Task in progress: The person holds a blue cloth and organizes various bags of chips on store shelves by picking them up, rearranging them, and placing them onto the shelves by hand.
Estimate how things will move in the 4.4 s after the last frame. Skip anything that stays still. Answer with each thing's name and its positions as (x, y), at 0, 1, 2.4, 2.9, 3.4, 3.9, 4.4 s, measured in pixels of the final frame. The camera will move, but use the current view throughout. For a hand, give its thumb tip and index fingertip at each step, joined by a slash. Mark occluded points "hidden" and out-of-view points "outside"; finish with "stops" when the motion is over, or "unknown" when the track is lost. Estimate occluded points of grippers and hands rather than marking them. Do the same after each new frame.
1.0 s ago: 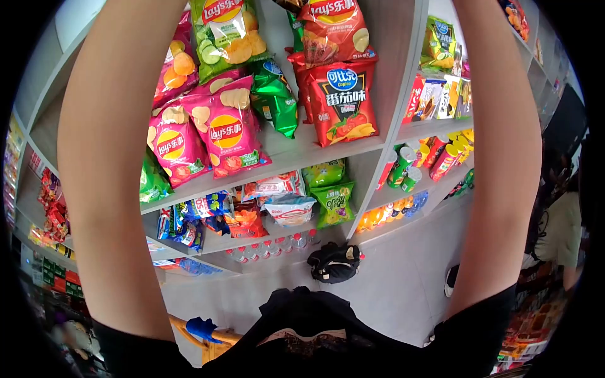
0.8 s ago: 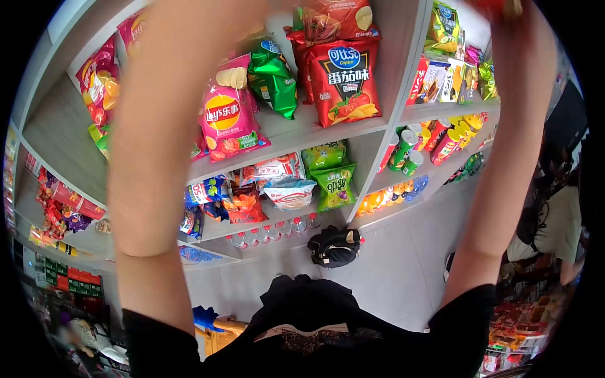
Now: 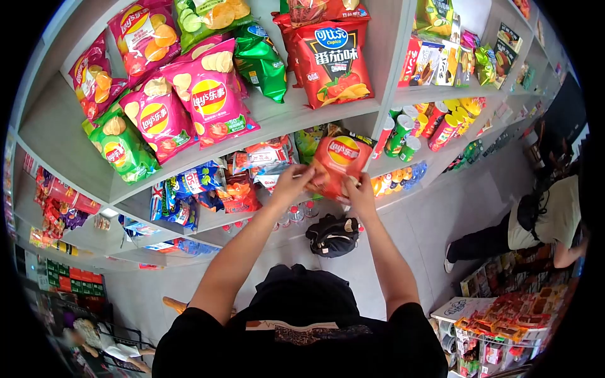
red Lay's chip bag with black top: (338, 165) (314, 138) (313, 142) stops
left hand: (310, 173)/(310, 170) (309, 157)/(310, 155) (296, 172)/(300, 166) (301, 178)/(304, 170) (284, 153)/(294, 149) unknown
right hand: (345, 177)/(350, 175) (313, 139)/(328, 136) (319, 138)/(333, 135) (326, 149)/(339, 143) (383, 118)/(386, 112) unknown

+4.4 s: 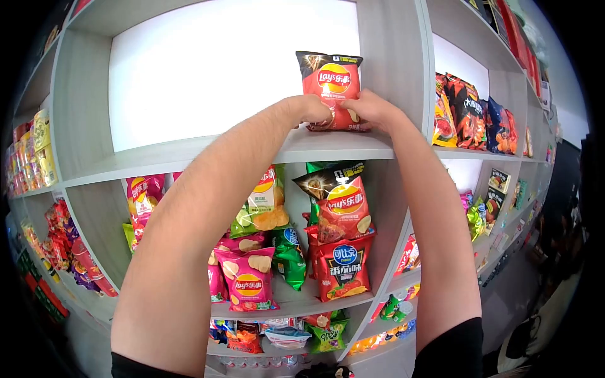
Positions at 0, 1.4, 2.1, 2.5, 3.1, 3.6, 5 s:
red Lay's chip bag with black top: (331, 90) (338, 372) (357, 371) (408, 312) (408, 295) (397, 295) (396, 302)
left hand: (332, 120)/(321, 116) outside/(314, 374) outside outside (391, 303)/(390, 304) (391, 298)/(387, 296) outside
right hand: (341, 104)/(349, 103) outside/(350, 375) (357, 377)/(363, 371) (411, 312)/(409, 312) (411, 294)/(407, 293) (403, 295)/(407, 285) outside

